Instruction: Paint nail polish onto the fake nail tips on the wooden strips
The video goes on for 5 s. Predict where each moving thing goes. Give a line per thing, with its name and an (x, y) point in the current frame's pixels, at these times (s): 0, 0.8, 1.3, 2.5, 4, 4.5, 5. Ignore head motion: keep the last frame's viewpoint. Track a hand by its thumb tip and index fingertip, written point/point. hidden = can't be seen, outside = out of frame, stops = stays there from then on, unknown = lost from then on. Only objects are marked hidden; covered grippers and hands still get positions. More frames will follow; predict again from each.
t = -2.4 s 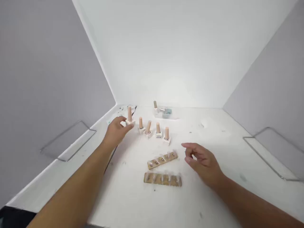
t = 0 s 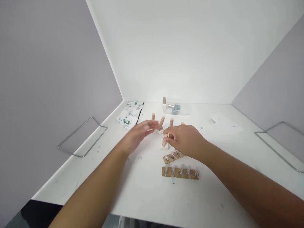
white nail polish bottle with peach cap: (165, 142) (165, 142) (165, 142) (176, 153) stops
left hand: (150, 127)/(160, 124) (136, 118)/(144, 123) (162, 150)/(163, 141) (171, 159)/(172, 153) (169, 157)/(172, 146) stops
right hand: (168, 137)/(166, 139) (167, 138)/(165, 137) (167, 138)/(166, 137) (199, 156)/(196, 154) (198, 154)/(195, 150) stops

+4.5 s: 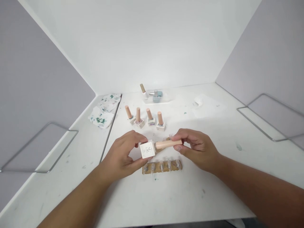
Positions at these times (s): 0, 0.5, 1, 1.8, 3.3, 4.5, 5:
white nail polish bottle with peach cap: (152, 148) (152, 147) (151, 148) (146, 143) (130, 131) stops
white square bottle of blue nail polish: (161, 126) (161, 126) (161, 126) (161, 126) (159, 128) (160, 162) (150, 159)
peach nail polish brush cap: (160, 118) (160, 118) (160, 118) (160, 118) (162, 119) (170, 134) (163, 134)
left hand: (146, 154)/(148, 143) (146, 157)/(149, 143) (147, 157)/(148, 145) (144, 149)/(145, 140) (134, 137)/(131, 137) (155, 168)/(154, 144) (152, 162)/(154, 152)
right hand: (176, 146)/(172, 142) (177, 146)/(173, 143) (178, 146)/(174, 143) (167, 142)/(162, 138) (162, 125)/(162, 119) (169, 161)/(168, 156) (162, 165)/(156, 139)

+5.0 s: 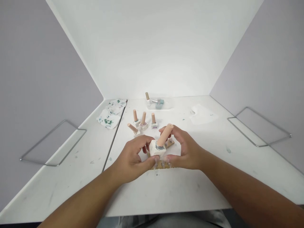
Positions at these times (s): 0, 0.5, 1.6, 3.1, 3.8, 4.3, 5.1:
white square bottle of blue nail polish: (157, 149) (150, 150) (145, 149) stops
peach nail polish brush cap: (165, 134) (175, 140) (186, 149) (184, 146) (185, 148) stops
left hand: (156, 155)/(158, 148) (151, 156)/(152, 150) (147, 150)/(148, 145) (146, 152)/(147, 144) stops
right hand: (165, 158)/(161, 136) (175, 142)/(173, 140) (182, 146)/(187, 147) (182, 143)/(186, 145) (185, 148)/(188, 149) (187, 150)/(189, 148) (188, 152)/(188, 151)

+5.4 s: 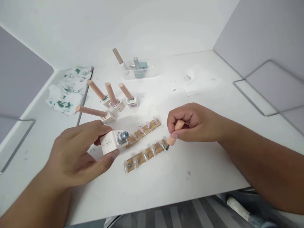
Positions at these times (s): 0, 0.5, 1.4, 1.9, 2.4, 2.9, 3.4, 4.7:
white square bottle of blue nail polish: (112, 141) (112, 139) (110, 137) (108, 138) (109, 138) (110, 138) (122, 148) (123, 152)
peach nail polish brush cap: (175, 132) (173, 131) (175, 128) (174, 127) (173, 129) (174, 126) (166, 127) (153, 144)
left hand: (114, 145)/(113, 137) (112, 144)/(110, 137) (111, 142)/(108, 134) (109, 142)/(106, 133) (109, 142)/(108, 133) (110, 143)/(108, 133) (123, 156)/(123, 146) (124, 162)/(125, 150)
right hand: (178, 137)/(177, 138) (175, 134)/(175, 134) (175, 133)/(176, 132) (174, 133)/(175, 131) (174, 134)/(176, 134) (174, 130)/(176, 131) (167, 128)/(168, 127) (154, 149)/(155, 143)

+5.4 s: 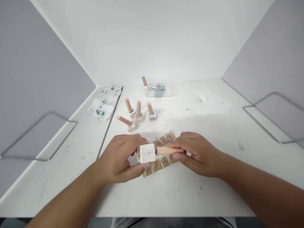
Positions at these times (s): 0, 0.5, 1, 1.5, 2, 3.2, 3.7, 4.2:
white square bottle of blue nail polish: (147, 153) (150, 150) (154, 136) (154, 142) (153, 139) (150, 139) (150, 139) hidden
peach nail polish brush cap: (169, 150) (171, 147) (170, 138) (175, 142) (182, 138) (188, 142) (187, 139) (186, 141)
left hand: (148, 161)/(149, 149) (151, 159)/(154, 144) (157, 143)/(156, 134) (155, 148)/(155, 140) (153, 147)/(154, 138) (151, 148)/(153, 134) (150, 149)/(153, 134) unknown
right hand: (175, 154)/(170, 153) (178, 151)/(171, 146) (179, 141)/(169, 136) (182, 143)/(175, 143) (187, 140)/(183, 142) (196, 138)/(195, 143) (195, 136)/(193, 142) (195, 139)/(193, 143)

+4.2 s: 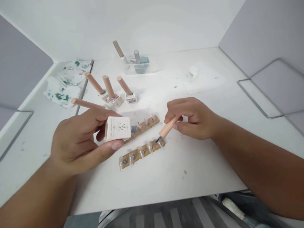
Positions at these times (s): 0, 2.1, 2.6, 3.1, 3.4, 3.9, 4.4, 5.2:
peach nail polish brush cap: (169, 126) (173, 134) (172, 133) (173, 136) (172, 133) (170, 129) (170, 129) (172, 120)
right hand: (180, 122)/(177, 127) (185, 131)/(187, 135) (186, 132)/(187, 137) (185, 132)/(185, 138) (184, 131)/(186, 136) (182, 129)/(183, 133) (182, 127)/(183, 130) (182, 119)/(182, 123)

